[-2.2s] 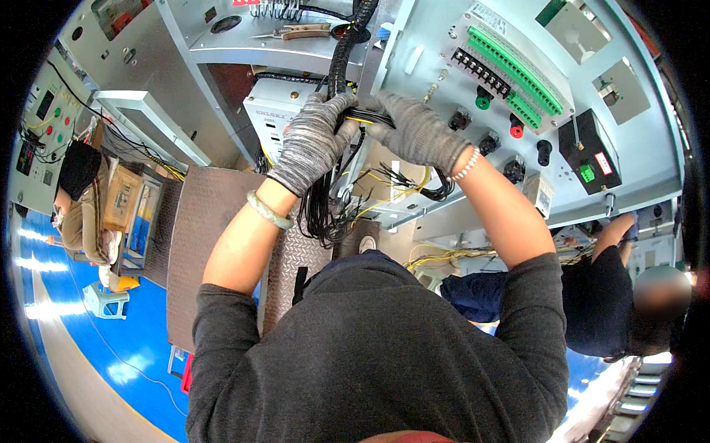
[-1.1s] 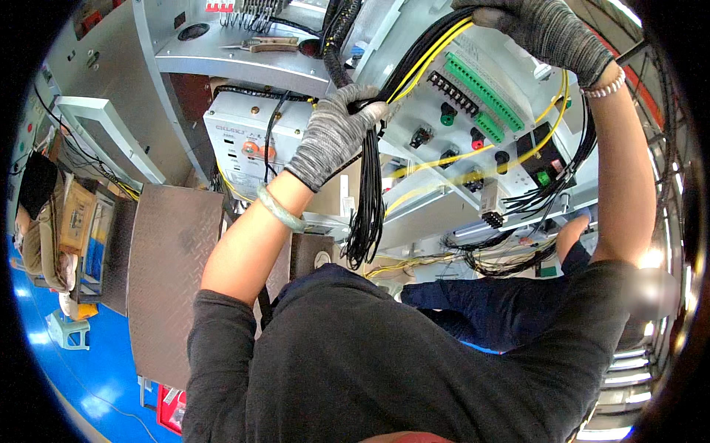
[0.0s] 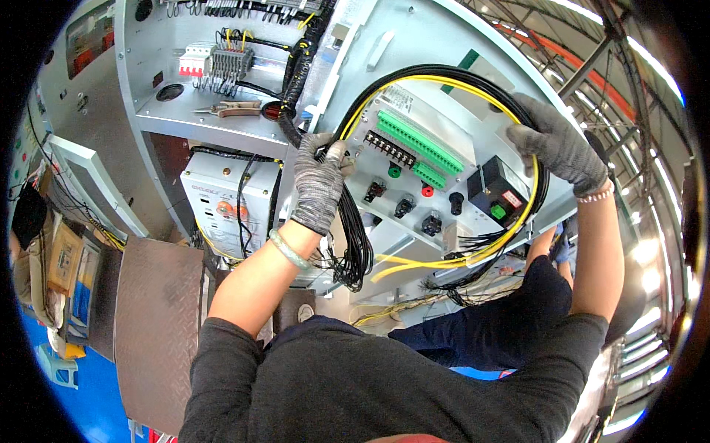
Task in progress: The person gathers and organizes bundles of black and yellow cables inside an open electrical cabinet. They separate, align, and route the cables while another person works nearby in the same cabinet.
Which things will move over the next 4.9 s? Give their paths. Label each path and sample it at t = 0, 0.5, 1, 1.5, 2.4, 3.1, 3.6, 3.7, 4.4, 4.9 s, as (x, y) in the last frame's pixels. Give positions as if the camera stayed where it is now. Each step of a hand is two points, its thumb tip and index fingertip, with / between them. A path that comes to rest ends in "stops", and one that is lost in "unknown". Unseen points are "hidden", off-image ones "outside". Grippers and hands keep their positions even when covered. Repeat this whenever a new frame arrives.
black and yellow cable bundle: (472, 80) (497, 51) (494, 88) (512, 97) (507, 90) stops
black cable bundle with white labels: (356, 238) (349, 245) (359, 244) (357, 249) (353, 250) (358, 232) (359, 231) (359, 231) (333, 259) (311, 276)
left hand: (342, 144)/(334, 139) (337, 147)/(330, 140) (341, 143)/(332, 138) (338, 146)/(330, 141) (342, 149)/(334, 143) (332, 150)/(330, 141) (314, 161)/(307, 142) (310, 171)/(305, 161) (316, 165)/(323, 172) (302, 167)/(312, 175)
right hand: (508, 127)/(501, 106) (527, 79)/(524, 58) (517, 123)/(526, 98) (551, 145)/(550, 113) (386, 247)/(397, 217) (342, 236)/(341, 220) (343, 237)/(346, 218) (342, 238)/(344, 220) (345, 246)/(340, 236) (326, 290)/(322, 278)

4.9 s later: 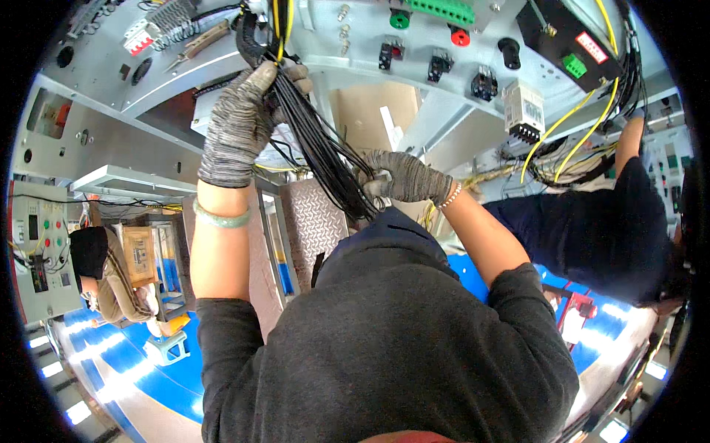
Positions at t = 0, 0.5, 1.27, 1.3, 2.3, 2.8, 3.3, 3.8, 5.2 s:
black cable bundle with white labels: (338, 183) (332, 185) (315, 225) (314, 227) (299, 250) (316, 243) (327, 241) (327, 240) (316, 213)
left hand: (267, 65)/(291, 65) (314, 119)/(320, 106) (325, 180)/(339, 190) (324, 180)/(338, 191) (281, 193)/(293, 212) (291, 195)/(295, 210) (293, 192)/(298, 206) (290, 191)/(297, 203) (302, 179)/(314, 191)
right hand: (369, 189)/(363, 175) (390, 202)/(376, 184) (380, 182)/(379, 177) (378, 183)/(377, 178) (412, 225)/(407, 220) (439, 240)/(431, 229) (455, 240)/(443, 231) (457, 240)/(446, 231) (452, 280)/(451, 274)

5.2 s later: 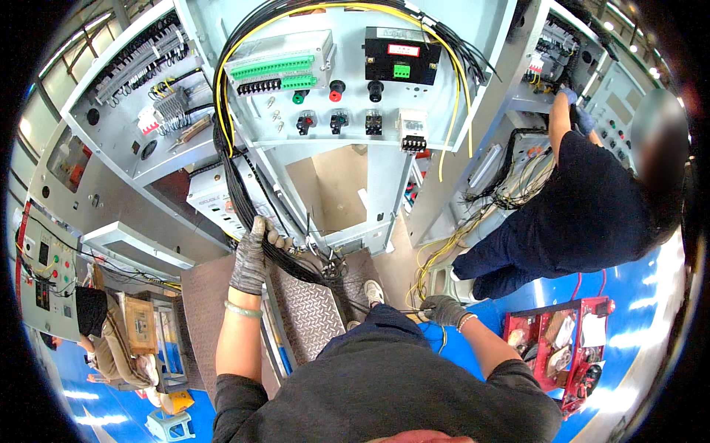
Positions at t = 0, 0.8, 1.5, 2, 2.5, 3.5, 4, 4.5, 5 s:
black cable bundle with white labels: (277, 255) (278, 265) (274, 271) (270, 275) (280, 267) (279, 269) (268, 278) (272, 273) (275, 269)
left hand: (257, 217)/(267, 228) (235, 213)/(256, 233) (237, 212)/(253, 232) (234, 210)/(246, 236) (226, 212)/(239, 238) stops
right hand: (425, 313)/(424, 308) (402, 309)/(398, 306) (390, 301)/(383, 299) (380, 296)/(378, 297) (377, 291)/(372, 291) (378, 257)/(383, 251) (368, 270)/(365, 275) (365, 270)/(360, 274) (365, 262)/(361, 264)

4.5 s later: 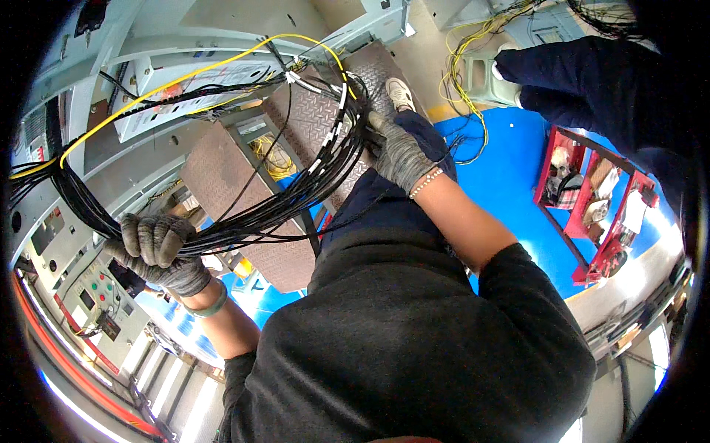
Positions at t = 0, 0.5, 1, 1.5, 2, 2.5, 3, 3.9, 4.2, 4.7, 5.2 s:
black cable bundle with white labels: (211, 237) (209, 235) (210, 232) (210, 233) (208, 232) (206, 232) (205, 238) (208, 235) (214, 234) (211, 250) (215, 260)
left hand: (104, 241)/(136, 256) (102, 240)/(134, 254) (103, 237)/(136, 245) (103, 238)/(134, 243) (105, 238)/(136, 245) (105, 237)/(136, 247) (103, 238)/(133, 249) (104, 244)/(134, 256) (109, 237)/(140, 242) stops
right hand: (370, 114)/(363, 121) (366, 106)/(362, 105) (407, 104)/(408, 118) (413, 102)/(409, 116) (420, 98)/(400, 103) (419, 103)/(401, 105) (403, 116)/(390, 112) (391, 74)/(388, 81) (471, 98)/(463, 91) (457, 135)/(462, 115) (535, 106)/(488, 87)

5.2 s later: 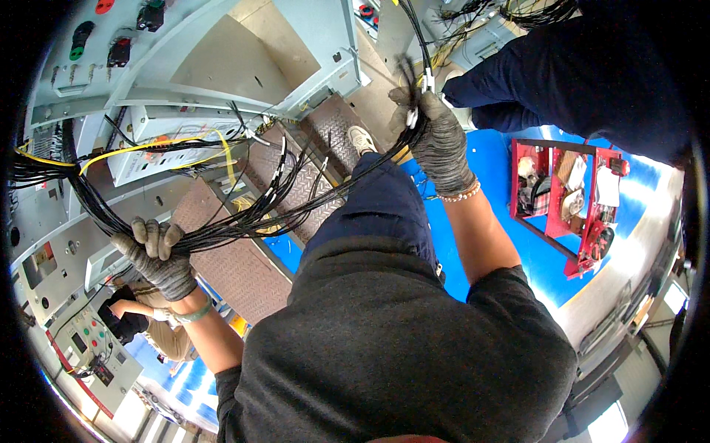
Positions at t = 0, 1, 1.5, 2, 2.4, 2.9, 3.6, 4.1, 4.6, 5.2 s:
black cable bundle with white labels: (200, 237) (196, 244) (205, 249) (196, 247) (198, 244) (198, 242) (192, 239) (190, 225) (190, 200) (204, 199)
left hand: (113, 236)/(140, 241) (110, 241)/(137, 248) (113, 241)/(139, 248) (113, 238)/(139, 244) (113, 237)/(138, 242) (114, 233)/(138, 242) (117, 235)/(144, 231) (133, 217)/(158, 199) (232, 238)/(230, 214) (277, 235)/(269, 219)
right hand: (427, 94)/(394, 95) (341, 103)/(346, 87) (250, 153)/(256, 150) (276, 120)/(266, 120) (286, 110)/(277, 107) (297, 125)/(291, 118) (288, 171)/(277, 155) (230, 247)/(208, 202) (220, 238)/(199, 210) (217, 246)/(211, 219)

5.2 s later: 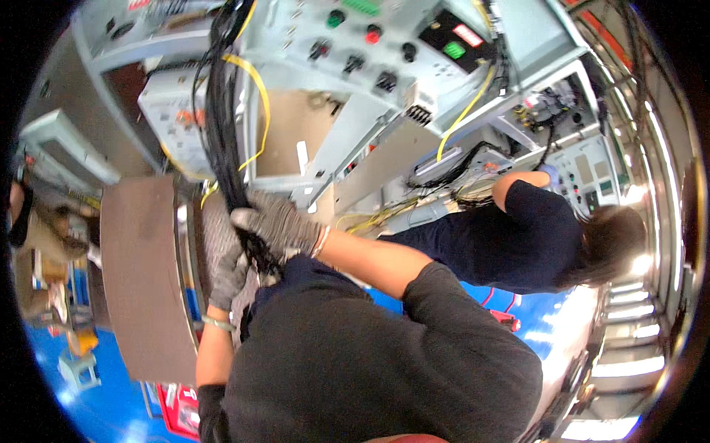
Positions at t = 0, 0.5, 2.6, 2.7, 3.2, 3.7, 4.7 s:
black cable bundle with white labels: (231, 183) (275, 194) (282, 202) (281, 202) (283, 196) (265, 213) (229, 239)
left hand: (245, 259)/(245, 244) (258, 261)/(253, 250) (194, 281)/(195, 272) (191, 281)/(194, 268) (189, 277)/(179, 272) (230, 235)/(211, 205) (228, 216)/(235, 217)
right hand: (240, 218)/(239, 198) (258, 235)/(259, 238) (277, 241)/(268, 238) (275, 241)/(266, 239) (262, 245)/(254, 238) (249, 247)/(239, 242) (309, 259)/(301, 251)

